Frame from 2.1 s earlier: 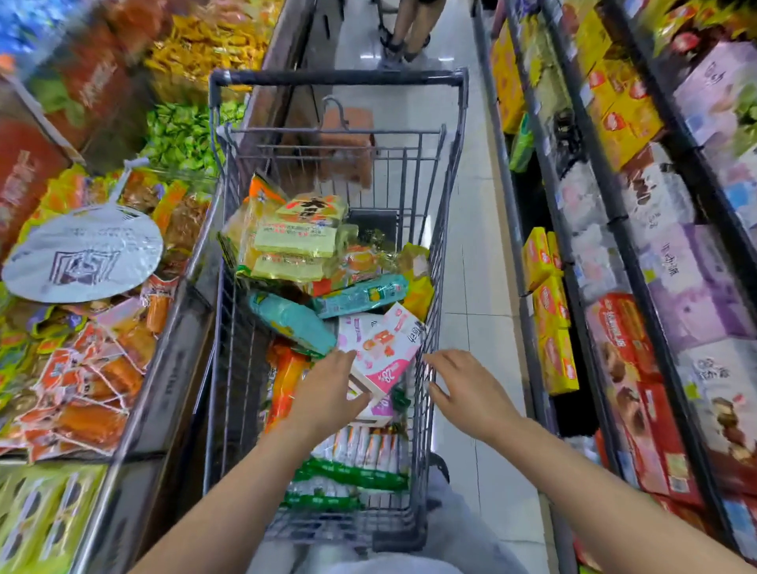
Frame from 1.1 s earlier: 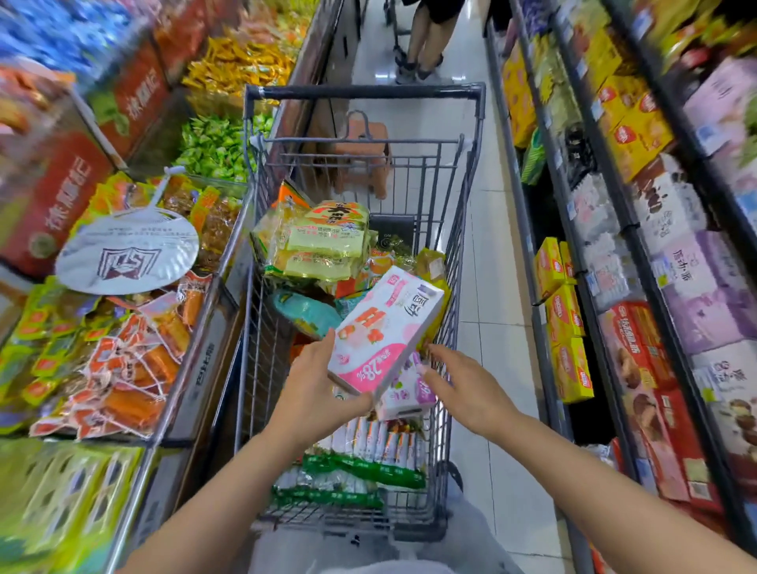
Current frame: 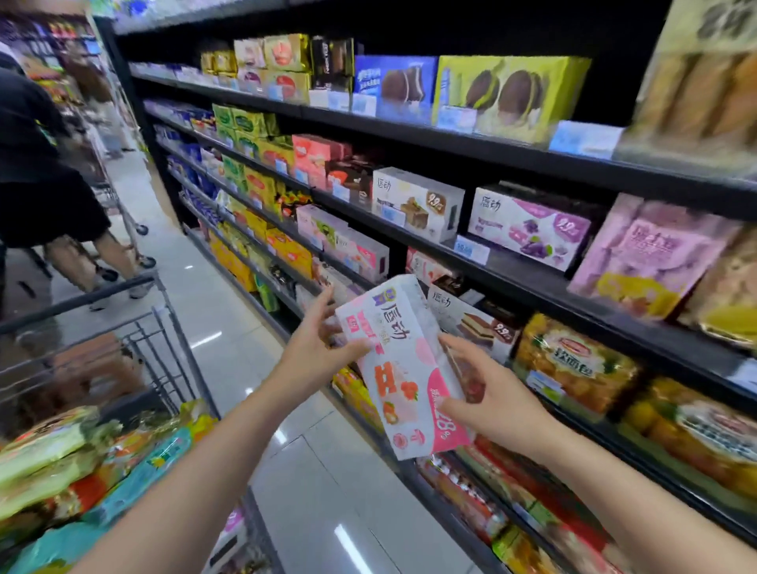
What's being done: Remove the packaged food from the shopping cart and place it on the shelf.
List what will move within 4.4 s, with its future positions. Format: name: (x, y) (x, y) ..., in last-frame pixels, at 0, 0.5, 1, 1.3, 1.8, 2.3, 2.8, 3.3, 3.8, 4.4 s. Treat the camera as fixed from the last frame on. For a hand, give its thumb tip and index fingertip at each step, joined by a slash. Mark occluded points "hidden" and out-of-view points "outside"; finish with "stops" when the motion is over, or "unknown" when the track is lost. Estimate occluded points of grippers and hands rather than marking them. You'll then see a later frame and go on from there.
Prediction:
pink and white strawberry cake box: (402, 367) (457, 343) (426, 317) (402, 285) (384, 261) (398, 268) (405, 274) stops
left hand: (373, 343)/(341, 286) (425, 328)/(409, 304) (395, 306)/(385, 296) (375, 279)/(373, 270) (361, 257)/(358, 245) (374, 260)/(371, 247) (381, 263)/(373, 263) (379, 265)/(377, 259) (370, 273)/(372, 265) (312, 396)/(295, 383)
right hand: (437, 401)/(435, 332) (503, 354)/(502, 328) (470, 328)/(466, 307) (436, 300)/(439, 280) (406, 291)/(412, 272) (423, 297)/(428, 280) (428, 303)/(430, 286) (414, 277)/(421, 272) (404, 290)/(405, 276) (371, 376)/(360, 362)

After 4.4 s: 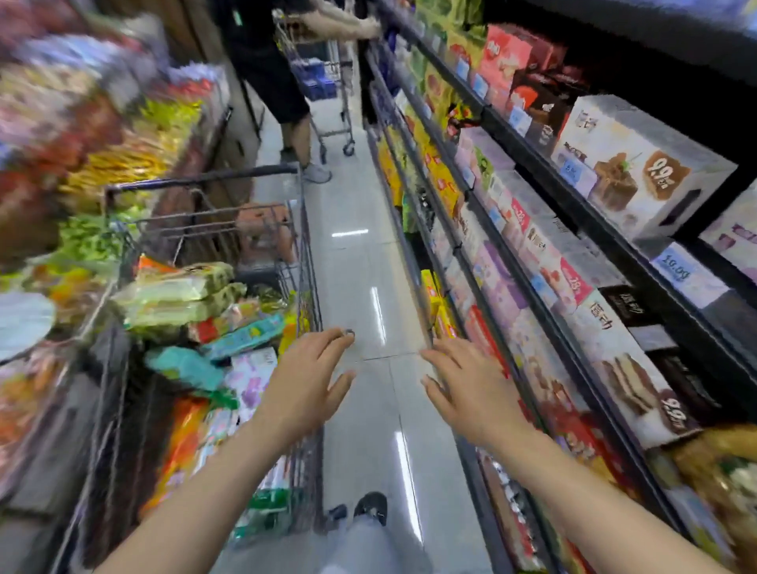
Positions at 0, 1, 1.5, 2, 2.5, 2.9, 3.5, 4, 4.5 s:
purple and white grape cake box: (251, 376) (227, 385) (247, 390) (211, 395) (195, 435) (249, 495) outside (703, 530) outside
left hand: (352, 371)/(347, 344) (170, 420)/(172, 392) (182, 424)/(187, 403) (177, 390)/(178, 374) (168, 384)/(178, 387) (189, 406)/(206, 406) (453, 436)/(477, 407) (556, 378)/(566, 329) (630, 323)/(636, 283)
right hand: (429, 381)/(426, 356) (229, 413)/(251, 382) (232, 422)/(279, 388) (204, 426)/(248, 389) (190, 524)/(250, 425) outside/(347, 547) outside outside outside

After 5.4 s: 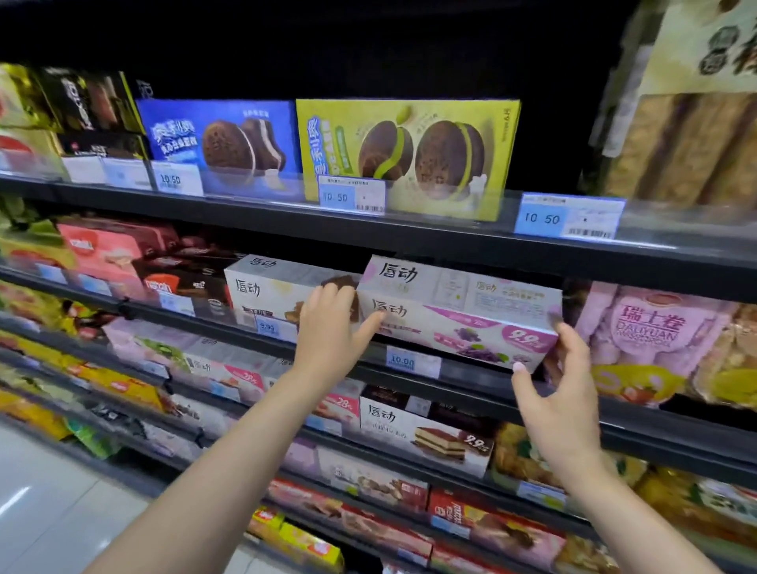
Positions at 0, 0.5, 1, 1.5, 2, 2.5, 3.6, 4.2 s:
purple and white grape cake box: (458, 315) (453, 334) (464, 335) (527, 368) stops
left hand: (382, 312)/(355, 318) (370, 330)/(351, 320) (406, 354)/(393, 327) outside unknown
right hand: (512, 363)/(546, 316) (510, 369)/(528, 334) (518, 382)/(509, 343) outside unknown

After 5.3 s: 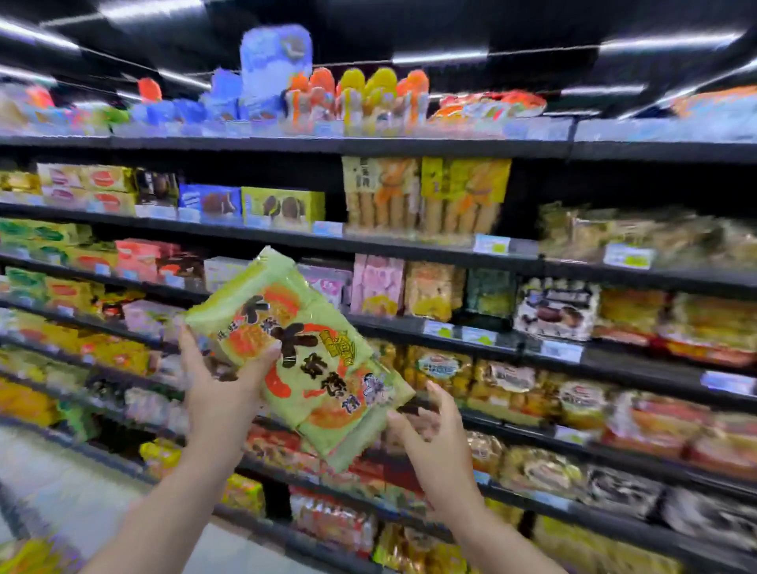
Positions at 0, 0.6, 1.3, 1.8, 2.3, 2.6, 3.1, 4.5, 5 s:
light green rice cracker pack: (300, 355) (596, 384) outside outside outside outside outside outside outside
left hand: (279, 341)/(185, 317) (632, 363)/(552, 334) outside outside outside outside outside outside outside
right hand: (388, 407)/(424, 373) (753, 454)/outside outside outside outside outside outside outside outside

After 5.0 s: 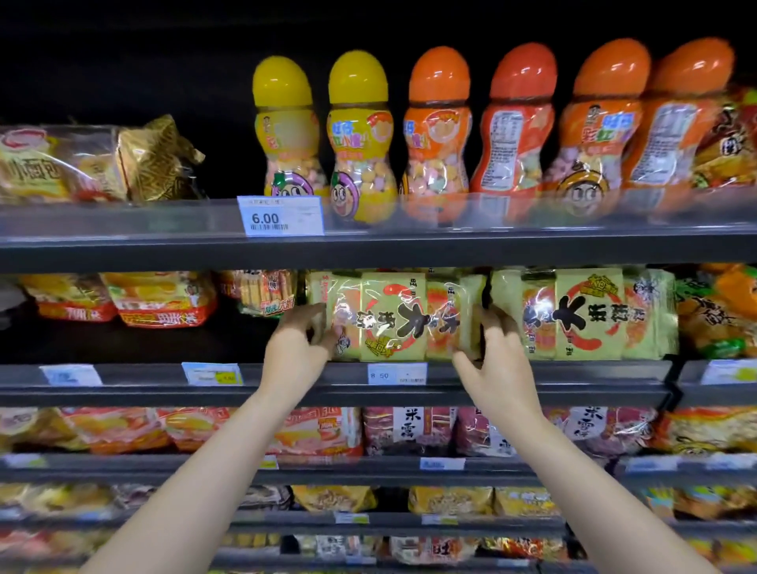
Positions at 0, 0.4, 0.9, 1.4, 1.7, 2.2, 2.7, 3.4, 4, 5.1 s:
light green rice cracker pack: (400, 316) (347, 323) stops
left hand: (339, 328)/(328, 312) (284, 424)/(278, 382) outside unknown
right hand: (451, 347)/(470, 337) (358, 413)/(355, 367) outside unknown

